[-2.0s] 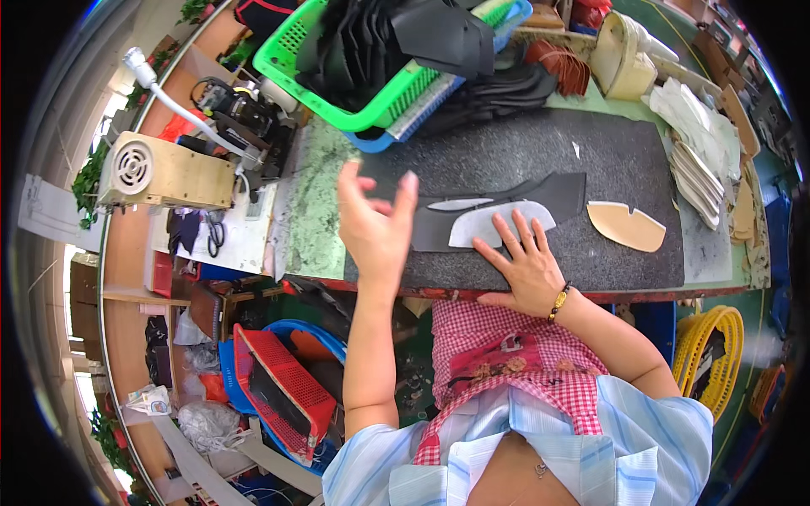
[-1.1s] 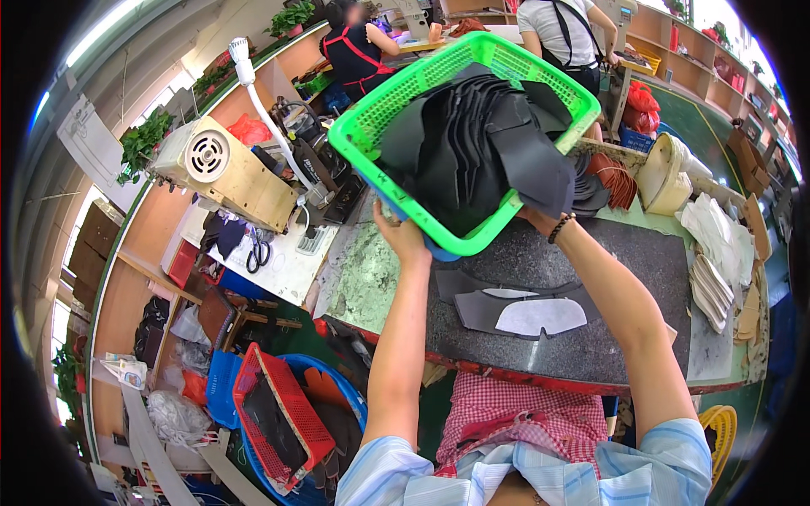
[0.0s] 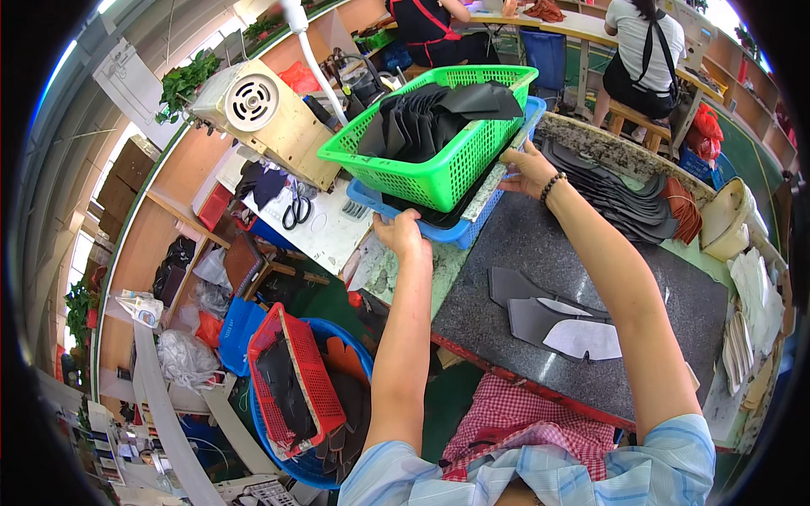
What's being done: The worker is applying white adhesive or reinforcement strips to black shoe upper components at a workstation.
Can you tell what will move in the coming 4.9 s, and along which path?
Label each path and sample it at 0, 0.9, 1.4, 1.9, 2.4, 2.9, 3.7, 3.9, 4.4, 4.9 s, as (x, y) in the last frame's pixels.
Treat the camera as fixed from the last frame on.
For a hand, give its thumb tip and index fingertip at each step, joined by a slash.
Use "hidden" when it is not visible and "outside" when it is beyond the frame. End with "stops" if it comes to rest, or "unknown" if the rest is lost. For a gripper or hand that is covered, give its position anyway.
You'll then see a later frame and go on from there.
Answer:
blue plastic basket: (462, 218) (471, 183) stops
stack of black shoe uppers: (614, 200) (610, 197) (612, 207) (636, 209) (628, 219) stops
black shoe upper: hidden hidden hidden hidden (626, 256) (566, 340) stops
white strip with tan backing: (698, 387) (698, 387) (698, 387) (698, 387) (673, 381) (653, 385) (650, 390) (656, 397) (631, 391) (617, 366)
left hand: (414, 212)/(376, 207) (609, 215)/(602, 178) (613, 186)/(592, 180) (644, 234)/(638, 188) (620, 269)/(643, 242) (614, 377)/(617, 338) (620, 368)/(619, 344) (624, 337)/(623, 311) (589, 391)/(594, 359) (581, 356)/(589, 338)
right hand: (500, 157)/(509, 134) (609, 231)/(605, 198) (619, 221)/(606, 223) (632, 271)/(630, 269) (663, 374)/(666, 360) (632, 385)/(634, 379) (626, 398)/(624, 398) (646, 472)/(643, 472) (629, 385)/(647, 360) (613, 375)/(642, 346)

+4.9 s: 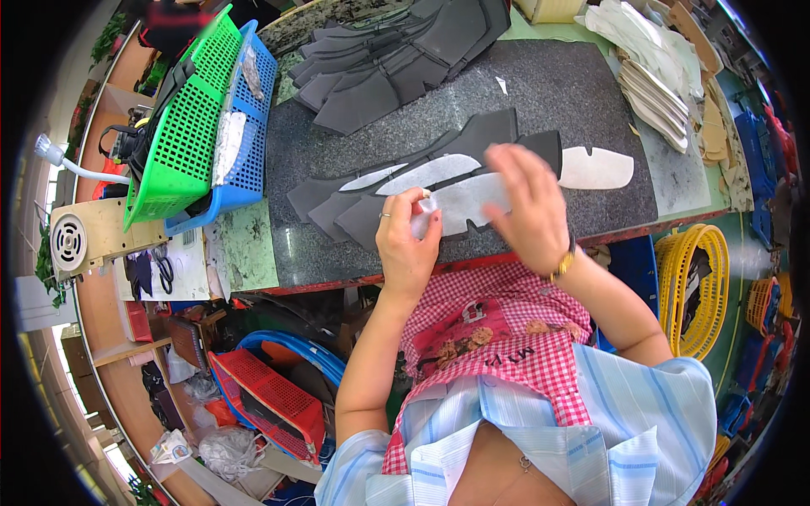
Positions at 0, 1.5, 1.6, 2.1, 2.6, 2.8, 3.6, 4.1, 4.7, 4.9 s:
white strip with tan backing: (466, 202) hidden hidden (520, 208) (520, 208) (520, 208) (520, 208) (520, 208) hidden hidden
white strip with tan backing: (596, 168) (557, 188) (549, 182) (550, 198) (548, 219) (521, 216) (543, 250) (539, 298) (453, 208) (450, 206)
left hand: (435, 213)/(423, 190) (509, 219)/(498, 180) (511, 227)/(509, 190) (512, 238)/(501, 197) (508, 238)/(495, 201) (476, 230)/(462, 198) (535, 276)/(541, 245) (529, 300)/(532, 253) (441, 221)/(414, 187) (446, 224)/(420, 191)
right hand: (491, 208)/(496, 157) (544, 215)/(539, 203) (524, 227)/(519, 214) (522, 250)/(522, 253) (557, 247)/(554, 257) (613, 253)/(614, 248) (563, 289)/(561, 284) (581, 314)/(598, 242) (483, 188)/(475, 158) (477, 191)/(471, 156)

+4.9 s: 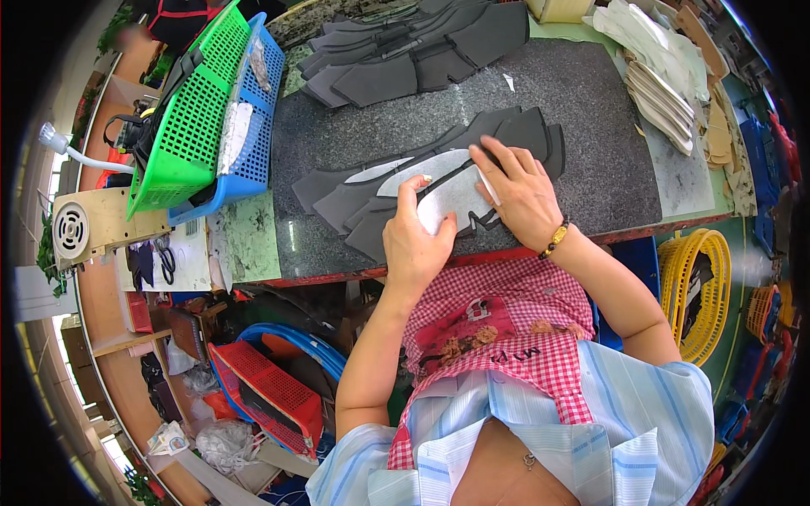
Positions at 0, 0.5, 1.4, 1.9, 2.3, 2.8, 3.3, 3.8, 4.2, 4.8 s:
white strip with tan backing: hidden hidden (567, 123) (552, 145) (567, 175) (514, 267) (460, 214) (458, 200) (461, 197) (464, 187)
left hand: (451, 218)/(425, 185) (399, 122)/(398, 66) (521, 199)/(488, 128) (521, 151)/(493, 114) (518, 218)/(500, 172) (486, 257)/(468, 214) (440, 231)/(413, 196) (434, 214)/(410, 186) (405, 280)/(374, 243) (435, 238)/(421, 188)
right hand: (483, 186)/(477, 151) (491, 204)/(482, 148) (581, 123)/(576, 115) (568, 149)/(571, 133) (530, 210)/(525, 212) (611, 303)/(619, 290) (499, 183)/(493, 146) (487, 184)/(496, 124) (458, 279)/(426, 224) (477, 250)/(462, 201)

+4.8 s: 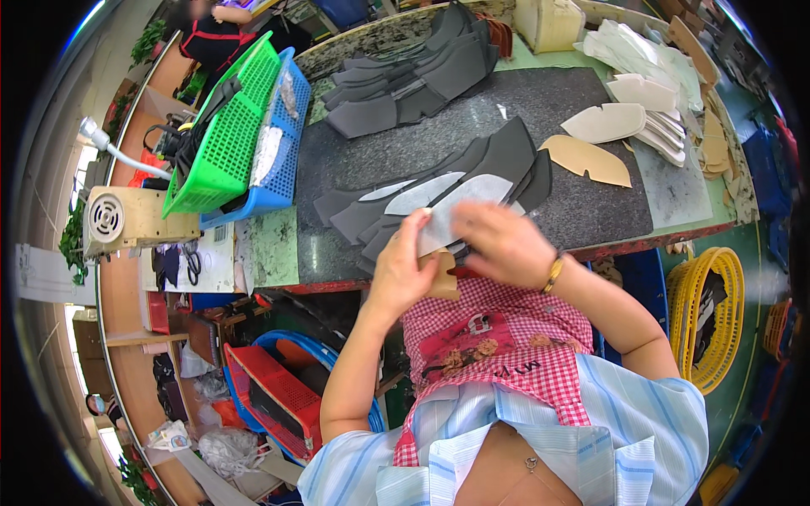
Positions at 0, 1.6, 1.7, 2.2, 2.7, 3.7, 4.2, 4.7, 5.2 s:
black shoe upper with white strip: (423, 194) (423, 194) (423, 194) (423, 194) (423, 194) (423, 194) (472, 174) (190, 384) hidden
black shoe upper: hidden (438, 202) (438, 202) (438, 202) (438, 202) (438, 202) (467, 234) hidden hidden
white strip with tan backing: (586, 161) (516, 187) (526, 199) (481, 261) (439, 219) (447, 202) (465, 243) hidden hidden
left hand: (434, 250)/(421, 205) (477, 228)/(469, 187) (484, 239)/(465, 190) (433, 238)/(418, 208) (432, 235)/(403, 196) (400, 202)/(370, 174) (469, 253)/(437, 202) (236, 415)/(199, 416) (347, 222)/(312, 183)
right hand: (472, 261)/(455, 216) (491, 229)/(485, 223) (498, 236)/(492, 236) (599, 316)/(597, 304) (472, 204)/(461, 172) (464, 245)/(454, 202) (450, 273)/(436, 281) (471, 240)/(460, 232) (568, 163)/(566, 134)

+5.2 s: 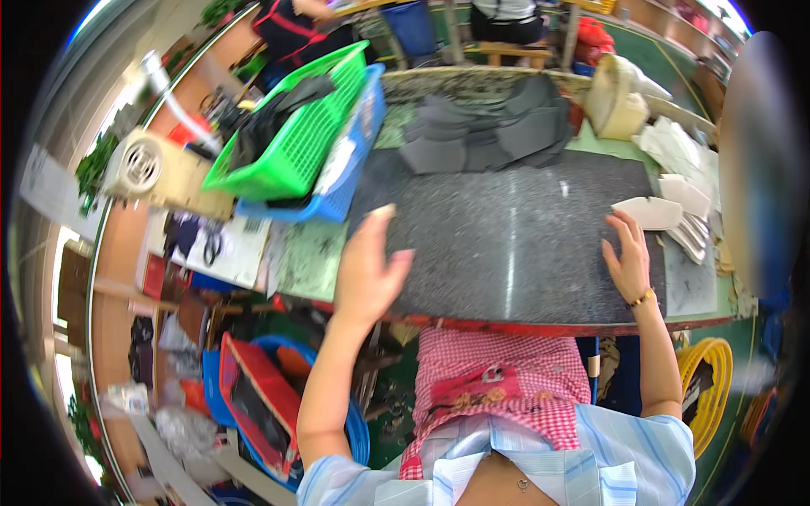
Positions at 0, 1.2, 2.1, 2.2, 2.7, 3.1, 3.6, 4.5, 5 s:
white strip with tan backing: hidden (624, 299) (595, 277) (599, 274) (601, 289) (601, 304) (564, 362) (497, 297) (533, 312)
left hand: (404, 256)/(383, 209) (566, 320)/(577, 277) (552, 293)/(543, 260) (555, 295)/(555, 259) (565, 310)/(561, 272) (578, 341)/(586, 304) (574, 368)/(586, 330) (481, 302)/(474, 270) (457, 275)/(450, 232)
right hand: (608, 246)/(612, 221) (622, 305)/(628, 289) (585, 296)/(589, 286) (575, 298)/(577, 287) (572, 313)/(565, 319) (581, 341)/(578, 349) (595, 387)/(616, 342) (520, 307)/(529, 270) (484, 360)/(488, 310)

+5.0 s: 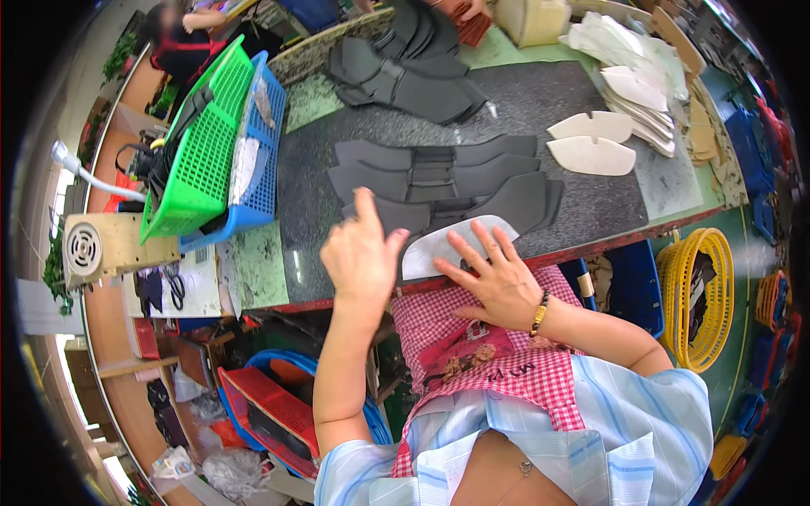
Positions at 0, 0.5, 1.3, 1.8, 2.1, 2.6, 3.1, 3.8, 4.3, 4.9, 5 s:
white strip with tan backing: (591, 156) (589, 158) (516, 199) (513, 258) (540, 303) (460, 238) (465, 235) (465, 235) hidden hidden hidden
white strip with tan backing: (591, 126) (591, 126) (591, 126) (591, 126) (591, 126) (591, 126) (591, 126) (591, 143) (521, 223) (538, 214) (523, 249)
black shoe upper: (443, 210) (443, 186) (453, 226) (453, 226) (453, 226) (453, 226) (453, 226) hidden hidden hidden hidden
black shoe upper: (433, 181) (433, 181) (433, 181) (433, 181) (433, 181) (433, 181) (433, 181) (452, 217) (483, 199) stops
left hand: (400, 237)/(375, 195) (397, 204)/(384, 163) (477, 245)/(473, 212) (463, 256)/(444, 217) (538, 324)/(533, 273) (447, 249)/(421, 217) (426, 247)/(413, 207) (444, 239)/(423, 185) (487, 223)/(464, 196) (492, 247)/(479, 215) (473, 246)/(461, 214)
right hand: (459, 317)/(445, 265) (571, 168)/(573, 150) (493, 241)/(491, 228) (593, 256)/(569, 256) (575, 331)/(576, 274) (486, 203)/(465, 177) (472, 304)/(455, 241) (578, 154)/(584, 142) (517, 230)/(515, 217) (510, 248)/(509, 259) (568, 249)/(562, 254)

